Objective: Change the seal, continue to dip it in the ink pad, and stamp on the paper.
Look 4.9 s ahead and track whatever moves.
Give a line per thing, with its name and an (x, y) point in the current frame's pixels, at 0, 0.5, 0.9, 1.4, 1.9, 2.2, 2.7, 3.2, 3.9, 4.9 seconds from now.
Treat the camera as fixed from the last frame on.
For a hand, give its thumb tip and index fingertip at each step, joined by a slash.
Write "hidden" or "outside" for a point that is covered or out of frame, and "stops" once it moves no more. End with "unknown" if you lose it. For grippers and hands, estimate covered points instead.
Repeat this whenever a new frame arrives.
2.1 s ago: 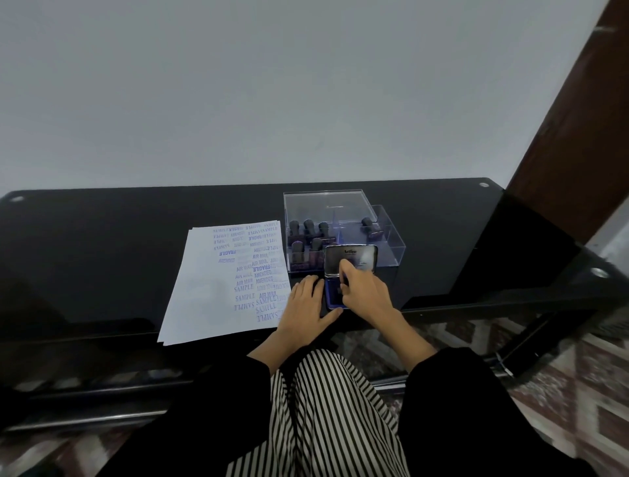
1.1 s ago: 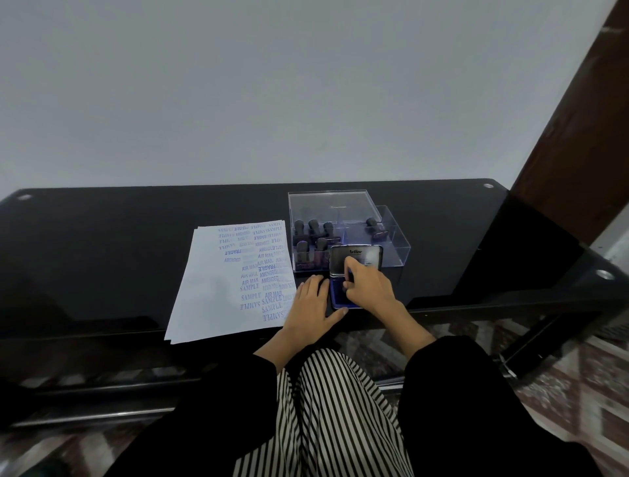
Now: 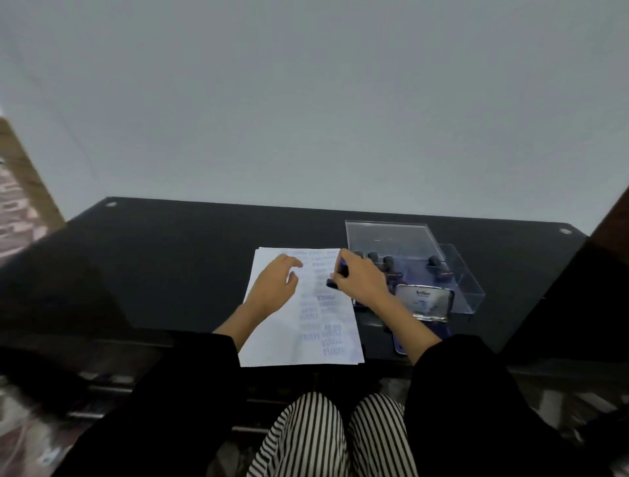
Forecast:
black-handled rubber stamp with blue top: (339, 274) (293, 277) (289, 280) (289, 280) (289, 279) (288, 283) (289, 280) (292, 278) (396, 243) (448, 250)
left hand: (294, 270)/(301, 263) (268, 282)/(270, 267) (268, 285)/(269, 269) (268, 285)/(269, 269) (269, 285)/(269, 270) (268, 285)/(268, 269) (269, 285)/(269, 269) (270, 287)/(268, 273) (354, 251)/(360, 242) (424, 270)/(416, 251)
right hand: (335, 272)/(341, 271) (286, 270)/(294, 271) (285, 275)/(291, 274) (286, 274)/(290, 274) (286, 275)/(289, 273) (285, 278)/(289, 277) (286, 277)/(289, 274) (288, 272)/(295, 274) (385, 235)/(401, 233) (443, 240)/(451, 239)

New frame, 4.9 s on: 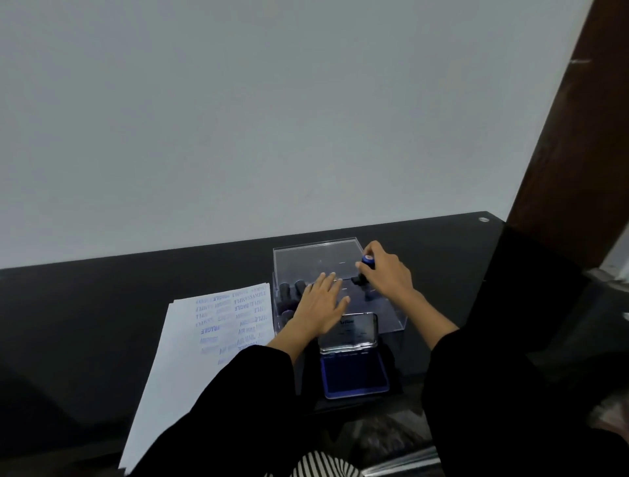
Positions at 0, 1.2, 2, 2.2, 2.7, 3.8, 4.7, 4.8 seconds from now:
black-handled rubber stamp with blue top: (366, 269) (345, 279) hidden hidden hidden hidden (344, 294) (344, 294)
black-handled rubber stamp with shiny blue top: (316, 292) (316, 292) (316, 292) (316, 293) (316, 292) (344, 287) (346, 363) (345, 362)
left hand: (346, 295)/(339, 274) (340, 285)/(329, 263) (298, 275)/(294, 260) (297, 281)/(291, 264) (296, 282)/(291, 262) (301, 305)/(302, 284) (342, 404)/(313, 348) (343, 406)/(314, 350)
right hand: (358, 261)/(368, 257) (343, 276)/(349, 271) (313, 268)/(313, 264) (313, 277)/(318, 273) (316, 278)/(319, 274) (341, 277)/(346, 263) (335, 366)/(336, 353) (336, 365)/(339, 353)

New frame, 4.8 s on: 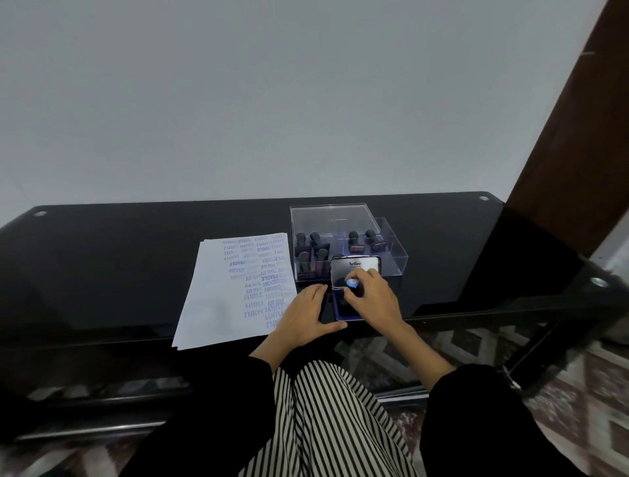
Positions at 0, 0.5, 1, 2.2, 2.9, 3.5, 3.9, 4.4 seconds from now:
right hand: (345, 288)/(347, 281) (342, 283)/(348, 276) (340, 284)/(345, 285) (344, 299)/(347, 292) (349, 302)/(351, 300) (347, 283)/(350, 285) (348, 304)/(350, 302) (347, 287)/(350, 289)

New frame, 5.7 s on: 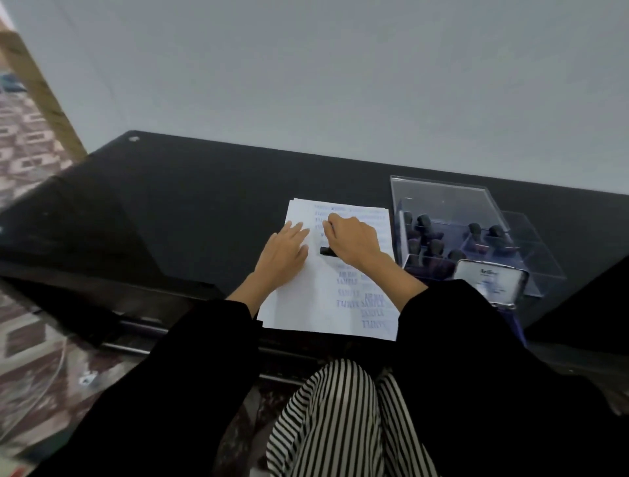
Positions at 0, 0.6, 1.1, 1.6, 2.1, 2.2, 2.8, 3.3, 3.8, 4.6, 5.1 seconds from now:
black-handled rubber stamp with shiny blue top: (328, 244) (323, 253) (322, 253) (324, 252) (322, 253) (322, 254) (327, 253) (409, 245) (494, 295) (481, 310) (475, 304)
left hand: (302, 243)/(306, 225) (303, 249)/(304, 231) (304, 249)/(304, 230) (304, 250)/(304, 230) (304, 250)/(304, 230) (304, 249)/(304, 230) (306, 248)/(306, 229) (377, 249)/(382, 238) (473, 333)/(451, 285) (479, 346)/(451, 290) (476, 344)/(447, 287)
right hand: (329, 217)/(335, 230) (323, 227)/(331, 238) (326, 235)/(331, 245) (328, 228)/(331, 240) (327, 235)/(331, 246) (327, 236)/(331, 246) (329, 231)/(335, 241) (419, 218)/(422, 234) (496, 274)/(495, 285) (482, 290)/(483, 304) (474, 292)/(480, 308)

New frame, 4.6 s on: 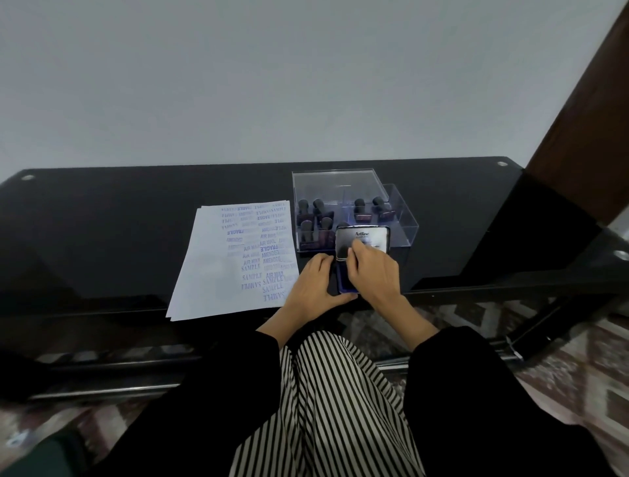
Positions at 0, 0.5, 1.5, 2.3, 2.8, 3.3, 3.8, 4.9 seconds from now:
black-handled rubber stamp with shiny blue top: (355, 264) (353, 260) (353, 262) (350, 261) (352, 262) (352, 257) (304, 235) (227, 255)
left hand: (358, 292)/(337, 254) (357, 292)/(334, 253) (356, 290)/(334, 252) (356, 292)/(336, 251) (358, 292)/(335, 252) (360, 291)/(335, 253) (273, 243)/(268, 236) (206, 263)/(201, 244)
right hand: (352, 247)/(356, 258) (350, 251)/(356, 262) (351, 266)/(356, 268) (350, 266)/(355, 266) (352, 267)/(356, 267) (350, 262)/(354, 265) (303, 221)/(309, 230) (225, 230)/(234, 246)

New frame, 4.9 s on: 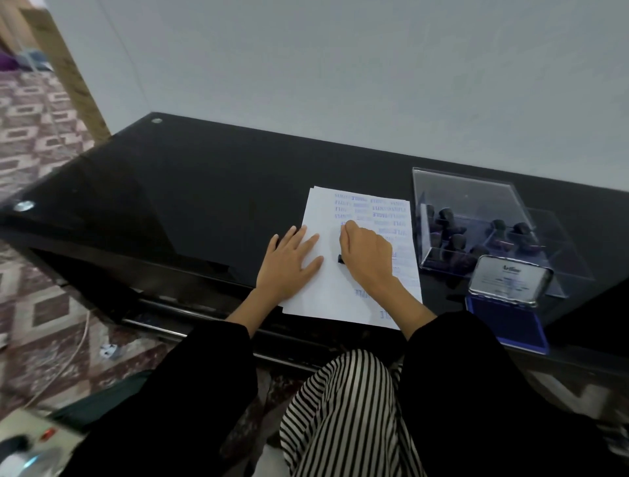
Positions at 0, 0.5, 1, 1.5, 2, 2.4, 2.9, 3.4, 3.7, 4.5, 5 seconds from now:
black-handled rubber stamp with shiny blue top: (344, 251) (344, 252) (345, 249) (344, 252) (345, 252) (415, 238) (491, 200) (487, 199) (471, 206) (463, 218) hidden
left hand: (319, 254)/(315, 230) (319, 254)/(315, 229) (319, 253)/(314, 229) (320, 253)/(315, 228) (319, 254)/(315, 230) (309, 251)/(314, 240) (405, 214)/(411, 211) (452, 205)/(463, 199) (451, 211)/(462, 199) (448, 207)/(458, 195) (442, 206)/(454, 189)
right hand: (349, 224)/(354, 243) (347, 238)/(353, 251) (350, 228)/(354, 243) (341, 249)/(351, 249) (349, 235)/(355, 248) (424, 219)/(421, 232) (493, 175)/(503, 181) (478, 182)/(480, 185) (466, 190)/(475, 190) (457, 205)/(463, 200) (447, 208)/(460, 209)

